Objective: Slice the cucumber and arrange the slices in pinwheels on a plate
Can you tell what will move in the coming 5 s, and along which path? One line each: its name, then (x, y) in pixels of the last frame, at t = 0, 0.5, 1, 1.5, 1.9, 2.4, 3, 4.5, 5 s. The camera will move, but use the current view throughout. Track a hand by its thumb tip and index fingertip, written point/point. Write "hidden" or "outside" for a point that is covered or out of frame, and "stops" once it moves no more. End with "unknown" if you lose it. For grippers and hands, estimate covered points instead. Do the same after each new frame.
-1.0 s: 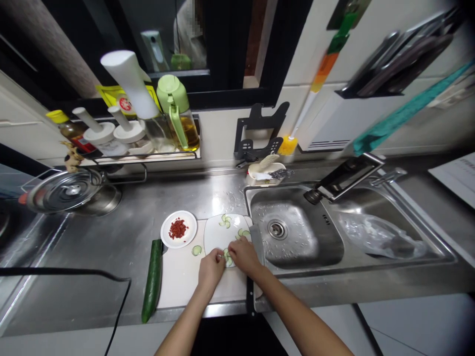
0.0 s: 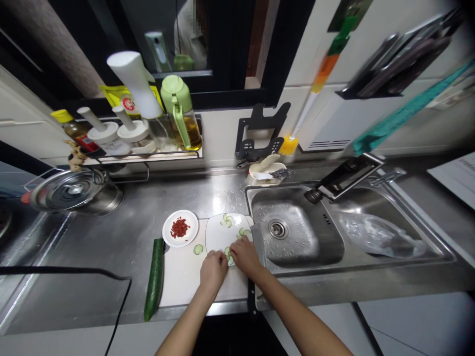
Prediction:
thin cucumber slice: (198, 249) (198, 249) (198, 249) (198, 249) (214, 253) (215, 255) (213, 240) hidden (209, 240)
left hand: (223, 258)/(226, 261) (192, 251)/(191, 244) (195, 251)/(195, 247) (196, 251)/(197, 247) (213, 253)/(210, 253) (213, 247)/(217, 252) (208, 239)/(209, 239) (215, 253)/(214, 240) (195, 254)/(195, 245)
right hand: (232, 250)/(233, 253) (243, 259)/(241, 262) (242, 262)/(240, 266) (241, 262)/(239, 266) (225, 255)/(220, 248) (219, 253)/(214, 255) (221, 234)/(219, 236) (221, 246)/(215, 240) (225, 250)/(221, 246)

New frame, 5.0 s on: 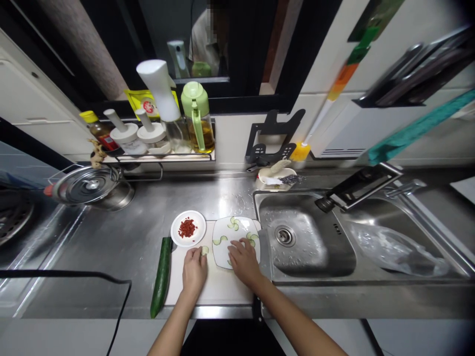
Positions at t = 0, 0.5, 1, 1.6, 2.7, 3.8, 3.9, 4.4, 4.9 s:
thin cucumber slice: (205, 250) (206, 251) (221, 255) (225, 256) (222, 238) stops
left hand: (202, 255)/(202, 247) (205, 253)/(206, 251) (220, 258)/(217, 256) (223, 253)/(222, 250) (218, 234)/(220, 235) (216, 234)/(218, 235) (211, 235)/(214, 236) (180, 238)/(180, 238) (180, 235)/(180, 237)
right hand: (232, 253)/(227, 249) (229, 257)/(223, 252) (226, 256)/(222, 256) (231, 258)/(227, 260) (227, 245)/(225, 245) (227, 243)/(224, 245) (228, 244)/(226, 247) (235, 262)/(232, 267) (235, 266)/(232, 271)

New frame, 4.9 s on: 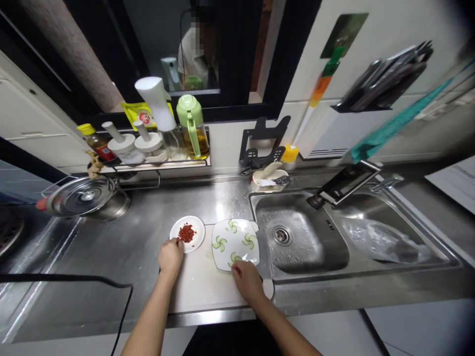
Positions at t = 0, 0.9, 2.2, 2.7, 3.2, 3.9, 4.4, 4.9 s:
small red chili piece: (180, 239) (222, 245) stops
small red chili piece: hidden hidden hidden hidden (180, 242) (208, 236) (233, 227) (233, 227)
left hand: (180, 240)/(179, 243) (218, 243)/(219, 249) (216, 244)/(219, 247) (190, 248)/(191, 248) (180, 244)/(180, 244) (206, 237)/(208, 238) (231, 227)/(232, 229) (231, 226)/(232, 228)
right hand: (236, 267)/(233, 273) (230, 251)/(224, 249) (228, 251)/(221, 244) (233, 252)/(227, 247) (232, 254)/(227, 251) (238, 247)/(233, 244) (239, 234)/(235, 227) (238, 233)/(234, 226)

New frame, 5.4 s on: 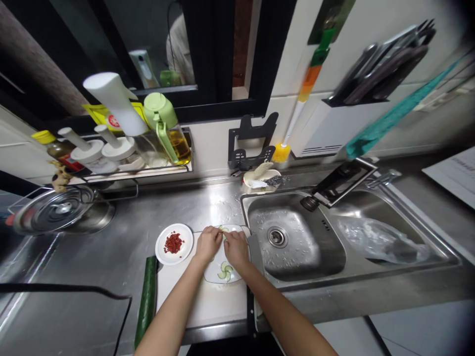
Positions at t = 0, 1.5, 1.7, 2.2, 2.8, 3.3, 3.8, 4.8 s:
small red chili piece: hidden (168, 248) (166, 249) (202, 249) (243, 250) stops
left hand: (219, 233)/(222, 233) (167, 250)/(169, 250) (166, 250)/(167, 250) (200, 251)/(204, 252) (238, 249)/(240, 251) stops
right hand: (227, 241)/(223, 235) (228, 260)/(224, 253) (229, 261)/(225, 255) (244, 264)/(239, 258) (250, 260)/(245, 250) (247, 257)/(242, 246) stops

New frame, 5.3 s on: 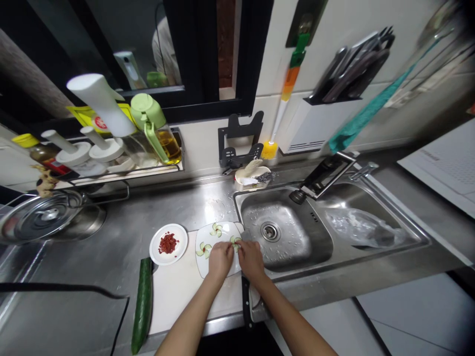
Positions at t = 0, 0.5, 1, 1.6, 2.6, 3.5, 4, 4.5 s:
small red chili piece: hidden hidden hidden (163, 250) (216, 267) (221, 267) stops
left hand: (230, 246)/(233, 245) (205, 250)/(208, 247) (160, 252)/(161, 249) (161, 252)/(163, 249) (213, 269)/(217, 269) (217, 270)/(221, 269) (216, 271)/(220, 268) (204, 267)/(206, 262)
right hand: (241, 248)/(236, 242) (242, 248)/(236, 244) (230, 258)/(224, 255) (228, 260)/(223, 258) (232, 266)/(227, 264) (228, 271)/(221, 267) (229, 271)/(221, 265) (235, 268)/(229, 261)

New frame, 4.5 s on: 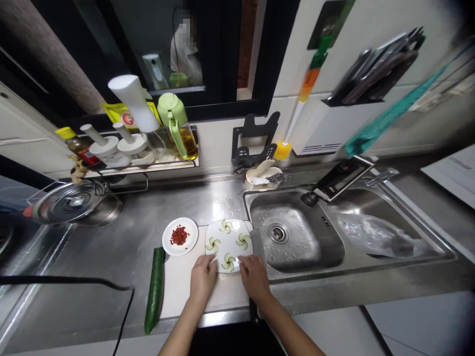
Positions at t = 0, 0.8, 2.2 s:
white square plate: (229, 245) (229, 246) (216, 271)
left hand: (214, 261)/(215, 256) (211, 260)/(211, 257) (195, 289)/(193, 285)
right hand: (244, 264)/(238, 258) (254, 256)/(249, 250) (245, 275)/(244, 276)

